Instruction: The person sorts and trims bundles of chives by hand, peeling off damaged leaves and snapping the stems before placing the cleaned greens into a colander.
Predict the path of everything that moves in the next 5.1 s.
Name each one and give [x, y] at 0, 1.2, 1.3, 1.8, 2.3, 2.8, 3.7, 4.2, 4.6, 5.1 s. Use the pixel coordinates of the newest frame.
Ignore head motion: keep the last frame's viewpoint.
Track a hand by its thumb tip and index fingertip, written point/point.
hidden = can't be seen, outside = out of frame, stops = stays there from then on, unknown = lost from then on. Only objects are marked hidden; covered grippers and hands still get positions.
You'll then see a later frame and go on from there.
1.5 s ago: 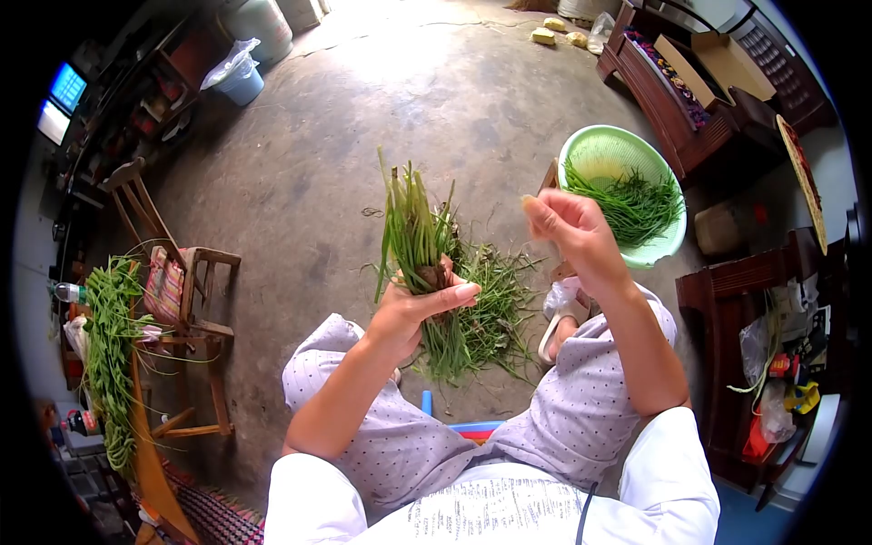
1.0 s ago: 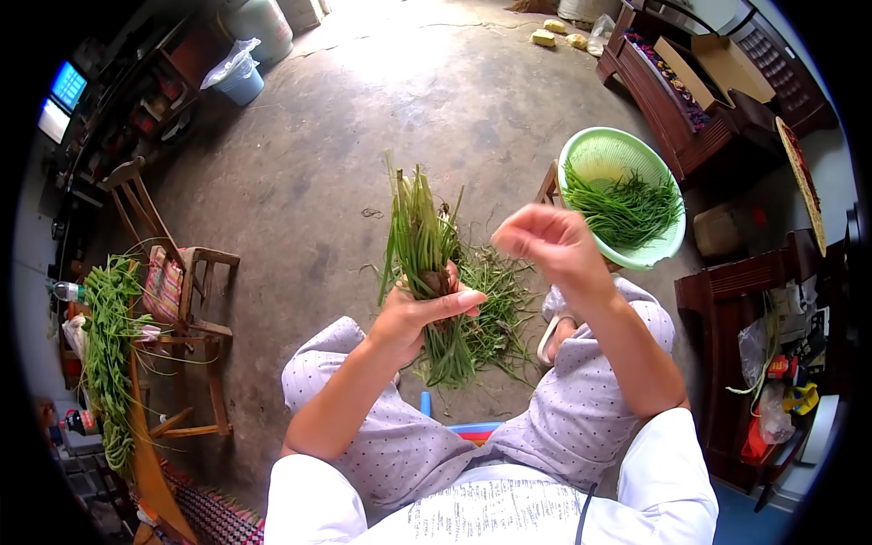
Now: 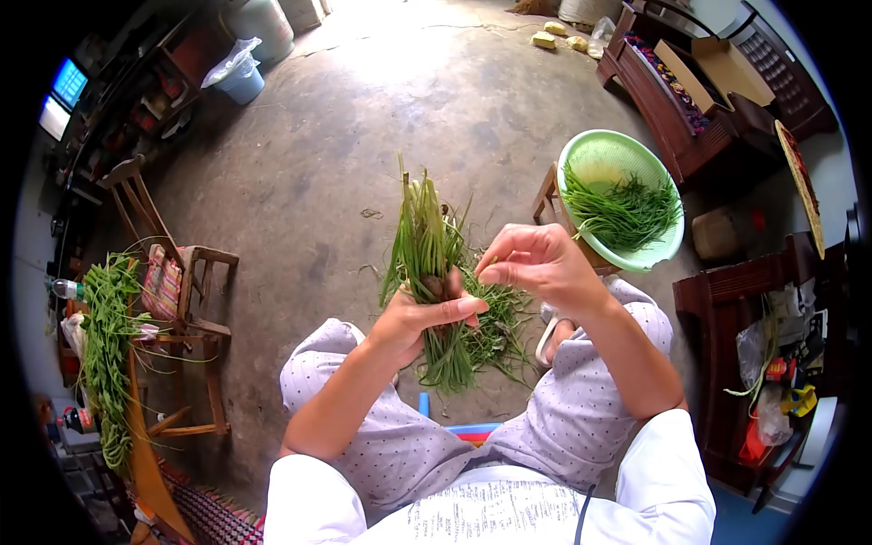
large bundle of untrimmed chives: [431, 279] [428, 282] [431, 283] [432, 284] [434, 283] [439, 287] [339, 314] [406, 276] [414, 274] [414, 277]
small bunch of cleaned chives: hidden hidden hidden hidden hidden hidden [536, 205] [478, 263] [500, 264] [521, 265]
left hand: [472, 302]/[457, 298] [466, 304]/[452, 296] [468, 303]/[454, 296] [470, 307]/[454, 298] [475, 307]/[458, 295] [478, 309]/[475, 292] [335, 317]/[348, 308] [455, 271]/[438, 269] [466, 273]/[441, 275] [467, 283]/[443, 283]
right hand: [487, 273]/[481, 267] [493, 264]/[497, 259] [483, 283]/[485, 274] [513, 240]/[518, 257] [514, 230]/[507, 235] [531, 205]/[500, 207] [565, 169]/[550, 164] [486, 229]/[466, 232] [480, 257]/[484, 255] [487, 258]/[482, 237]

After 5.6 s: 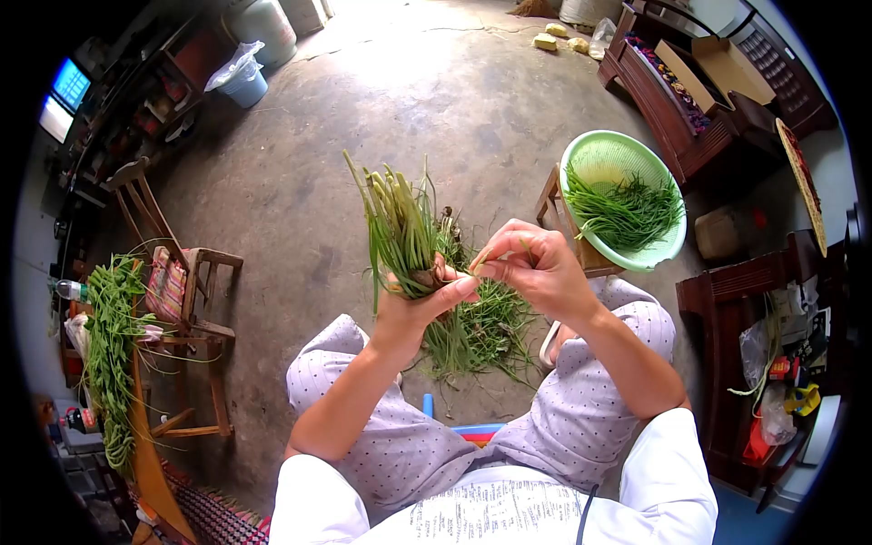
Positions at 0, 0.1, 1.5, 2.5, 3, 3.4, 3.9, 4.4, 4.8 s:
large bundle of untrimmed chives: [418, 277] [421, 277] [432, 308] [414, 280] [424, 283] [423, 280] [418, 282] [423, 284] [418, 313]
small bunch of cleaned chives: [522, 262] [523, 262] [604, 202] [553, 234] [526, 259] [533, 257] [546, 254] [528, 268] [578, 221]
left hand: [469, 282]/[443, 281] [469, 283]/[443, 281] [470, 357]/[456, 336] [467, 279]/[450, 281] [475, 286]/[464, 278] [469, 287]/[455, 286] [471, 290]/[455, 280] [477, 299]/[453, 284] [454, 366]/[448, 347]
right hand: [483, 267]/[483, 263] [488, 266]/[486, 261] [631, 147]/[619, 144] [509, 228]/[509, 212] [480, 273]/[480, 268] [497, 257]/[492, 252] [500, 256]/[494, 227] [492, 262]/[483, 263] [624, 153]/[609, 165]

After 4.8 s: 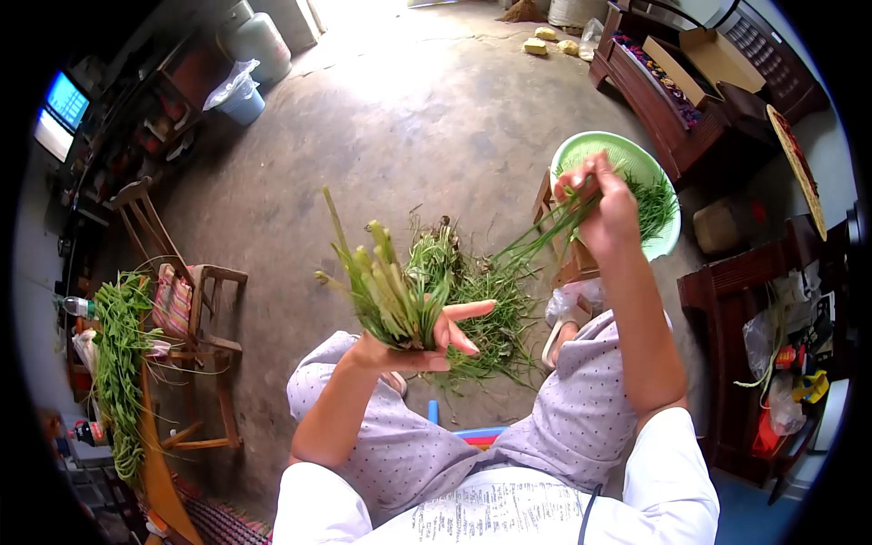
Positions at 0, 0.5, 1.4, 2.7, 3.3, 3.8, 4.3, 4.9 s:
large bundle of untrimmed chives: [406, 317] [416, 338] [412, 281] [412, 282] [413, 281] [415, 283] [416, 281] [424, 303]
small bunch of cleaned chives: [561, 222] [517, 291] [525, 260] [503, 263] [511, 262] [515, 259] [545, 239] [526, 262]
left hand: [441, 367]/[435, 349] [449, 386]/[448, 367] [459, 286]/[442, 275] [451, 282]/[449, 275] [449, 279]/[455, 276] [446, 276]/[457, 273] [456, 286]/[459, 271] [456, 341]/[471, 320]
right hand: [604, 152]/[588, 165] [473, 252]/[463, 273] [480, 242]/[478, 243] [466, 267]/[472, 261] [461, 266]/[459, 258] [465, 260]/[460, 255] [514, 203]/[507, 213] [485, 232]/[475, 236]

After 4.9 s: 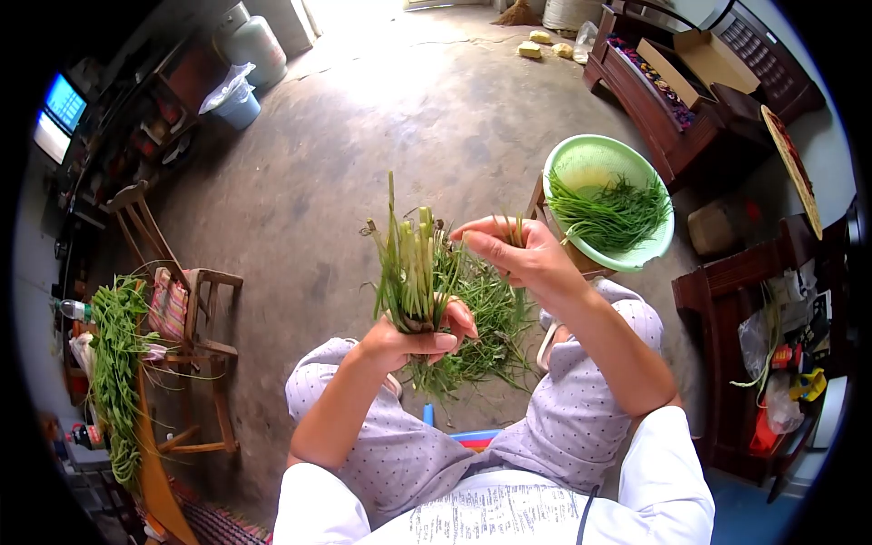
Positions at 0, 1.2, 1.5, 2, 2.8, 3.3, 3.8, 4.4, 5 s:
large bundle of untrimmed chives: [416, 307] [431, 283] [435, 283] [353, 301] [402, 311] [426, 296] [383, 288] [358, 287] [426, 293]
small bunch of cleaned chives: [516, 266] [541, 229] [547, 229] [591, 216] [521, 247] [512, 263] [561, 239] [621, 217] [500, 253]
left hand: [448, 344]/[462, 324] [471, 288]/[475, 277] [475, 288]/[478, 281] [350, 261]/[350, 243] [439, 336]/[447, 315] [454, 314]/[463, 293] [406, 270]/[405, 264] [374, 264]/[373, 260] [454, 295]/[457, 285]
right hand: [475, 236]/[466, 240] [512, 190]/[507, 195] [518, 185]/[516, 190] [591, 165]/[583, 162] [493, 221]/[478, 246] [461, 259]/[464, 261] [575, 175]/[572, 170] [672, 148]/[654, 144] [452, 246]/[454, 238]

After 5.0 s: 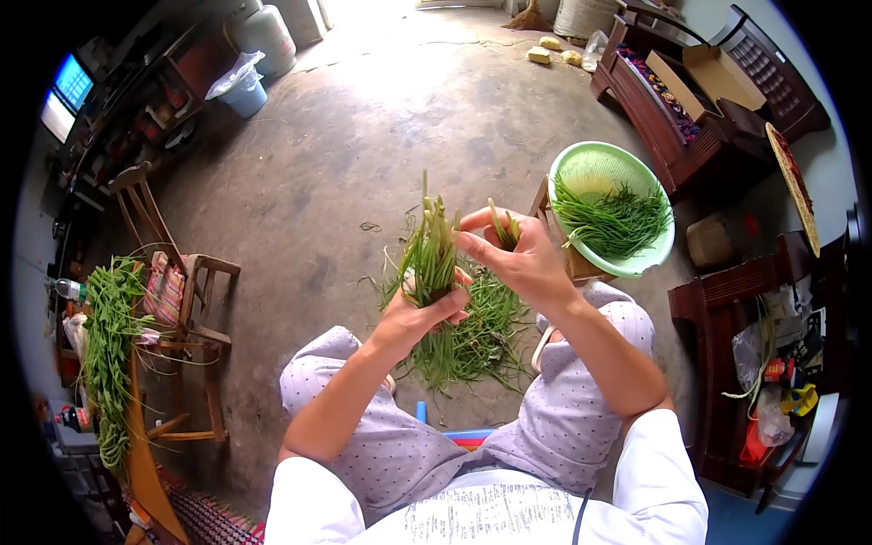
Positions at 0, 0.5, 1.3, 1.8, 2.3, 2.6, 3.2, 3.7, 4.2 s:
large bundle of untrimmed chives: [432, 286] [409, 285] [404, 284] [396, 283] [394, 283] [397, 285] [402, 291] stops
small bunch of cleaned chives: [508, 249] [540, 244] [532, 249] [541, 239] [499, 271] [504, 266] [502, 266] [543, 230] [501, 276]
left hand: [460, 290]/[462, 280] [410, 250]/[417, 261] [430, 260]/[417, 271] [444, 282]/[419, 286] [437, 275]/[413, 286] [436, 276]/[413, 284] [434, 276]/[419, 284] [437, 287]/[416, 292] [448, 297]/[429, 297]
right hand: [462, 240]/[463, 233] [542, 181]/[540, 184] [494, 226]/[498, 233] [497, 220]/[501, 214] [462, 276]/[465, 268] [468, 272]/[469, 265] [470, 273]/[469, 265] [507, 218]/[504, 214] [455, 271]/[455, 271]

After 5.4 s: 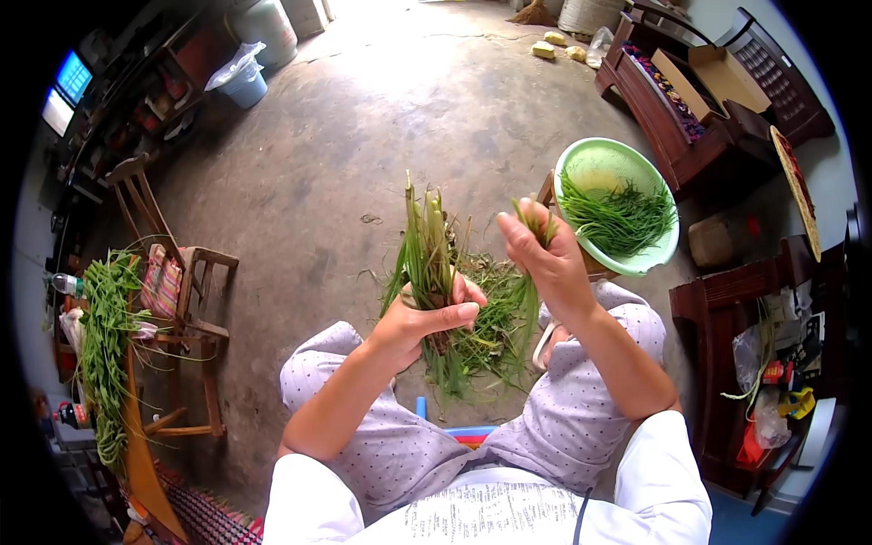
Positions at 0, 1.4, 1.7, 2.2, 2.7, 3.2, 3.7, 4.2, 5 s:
large bundle of untrimmed chives: [432, 289] [446, 288] [426, 284] [350, 285] [422, 277] [416, 278] [423, 284] stops
small bunch of cleaned chives: [537, 259] [514, 258] [525, 253] [613, 225] [549, 257] [523, 266] [540, 260] [527, 270] [536, 258]
left hand: [475, 309]/[455, 298] [472, 293]/[477, 291] [438, 265]/[448, 264] [341, 237]/[341, 244] [468, 281]/[449, 287] [461, 283]/[438, 286] [457, 282]/[445, 281] [470, 293]/[450, 281] [462, 286]/[446, 280]
right hand: [505, 225]/[508, 241] [474, 257]/[474, 250] [488, 247]/[491, 248] [595, 181]/[600, 187] [508, 234]/[509, 239] [485, 254]/[474, 257] [498, 250]/[496, 253] [481, 269]/[480, 258] [500, 239]/[491, 247]

